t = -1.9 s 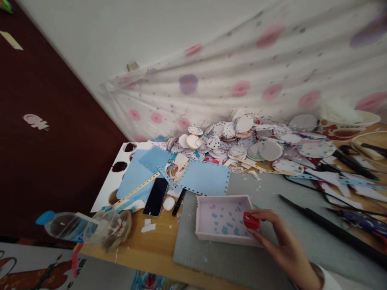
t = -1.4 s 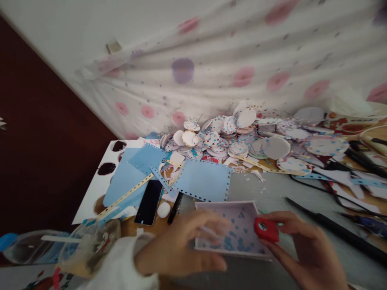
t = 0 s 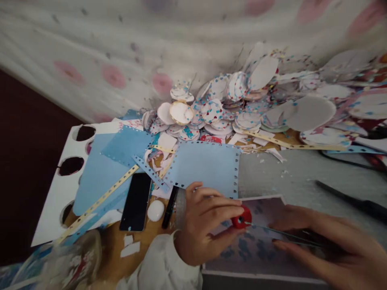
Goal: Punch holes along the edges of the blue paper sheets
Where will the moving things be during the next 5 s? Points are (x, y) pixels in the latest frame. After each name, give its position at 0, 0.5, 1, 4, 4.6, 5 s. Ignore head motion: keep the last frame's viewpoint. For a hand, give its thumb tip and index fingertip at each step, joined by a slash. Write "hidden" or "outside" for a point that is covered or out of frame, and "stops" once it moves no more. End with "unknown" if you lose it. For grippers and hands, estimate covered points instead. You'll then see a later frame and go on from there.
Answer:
small red paper punch: (242, 217) (246, 222) (248, 225) (90, 172) hidden hidden
teal tweezers: (287, 235) (290, 239) (292, 241) hidden (354, 173) (299, 187)
shallow pink box: (260, 244) (260, 244) (260, 244) hidden (283, 213) (258, 228)
blue sheet with punched border: (204, 168) (204, 168) (204, 168) (71, 150) (55, 159) (55, 159)
left hand: (250, 228)/(246, 215) (254, 232)/(253, 218) (258, 238)/(255, 219) (83, 148)/(93, 149) (129, 210)/(125, 202) (144, 203)/(131, 204)
right hand: (274, 243)/(273, 232) (274, 239)/(271, 232) (277, 236)/(278, 237) unknown

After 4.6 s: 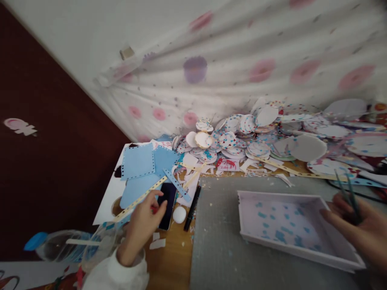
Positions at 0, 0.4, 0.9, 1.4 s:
teal tweezers: (349, 197) (309, 209) (309, 212) (309, 214)
shallow pink box: (290, 227) (270, 247) stops
left hand: (166, 204)/(163, 197) (172, 204)/(162, 204) (161, 184)/(154, 180) (146, 188)/(139, 187)
right hand: (315, 209)/(341, 216) (293, 225)/(294, 218) (294, 225)/(290, 211) (295, 225)/(290, 214)

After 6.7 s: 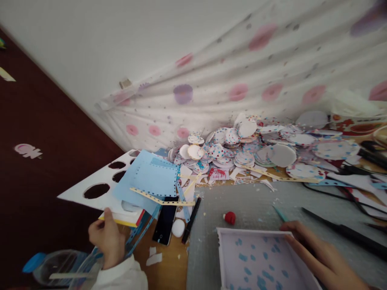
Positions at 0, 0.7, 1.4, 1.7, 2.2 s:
large plain blue sheet: (132, 192) (127, 198) (126, 202) stops
white card with round cutouts: (102, 184) (105, 189) (109, 194) stops
yellow punched paper strip: (162, 201) (163, 203) (163, 192) (154, 190) (129, 198)
left hand: (108, 208)/(105, 219) (129, 213)/(118, 204) (162, 195)/(160, 188) (153, 187)/(150, 180) (169, 182)/(166, 176)

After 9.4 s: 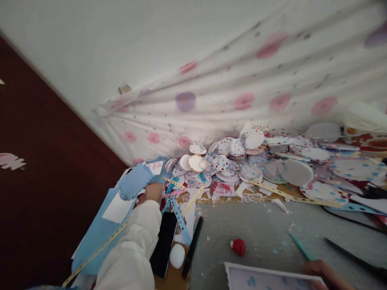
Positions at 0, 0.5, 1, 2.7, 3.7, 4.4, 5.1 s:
blue sheet with punched border: hidden hidden (152, 165) outside outside outside outside
left hand: (168, 187)/(166, 181) (154, 175)/(152, 169) (116, 162)/(122, 159) outside outside outside/(253, 284) outside/(256, 280)

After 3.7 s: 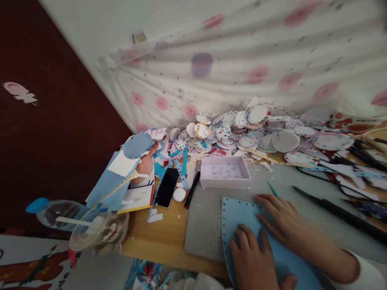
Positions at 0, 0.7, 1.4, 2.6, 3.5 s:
blue sheet with punched border: (266, 242) (259, 241) (252, 234) (255, 242) (252, 244)
left hand: (295, 273)/(257, 228) (246, 229)/(235, 207) (236, 223)/(238, 206) (236, 232)/(225, 199) (252, 217)/(252, 207)
right hand: (260, 215)/(254, 202) (252, 213)/(243, 215) (270, 236)/(248, 213) (281, 243)/(274, 212) (277, 234)/(264, 215)

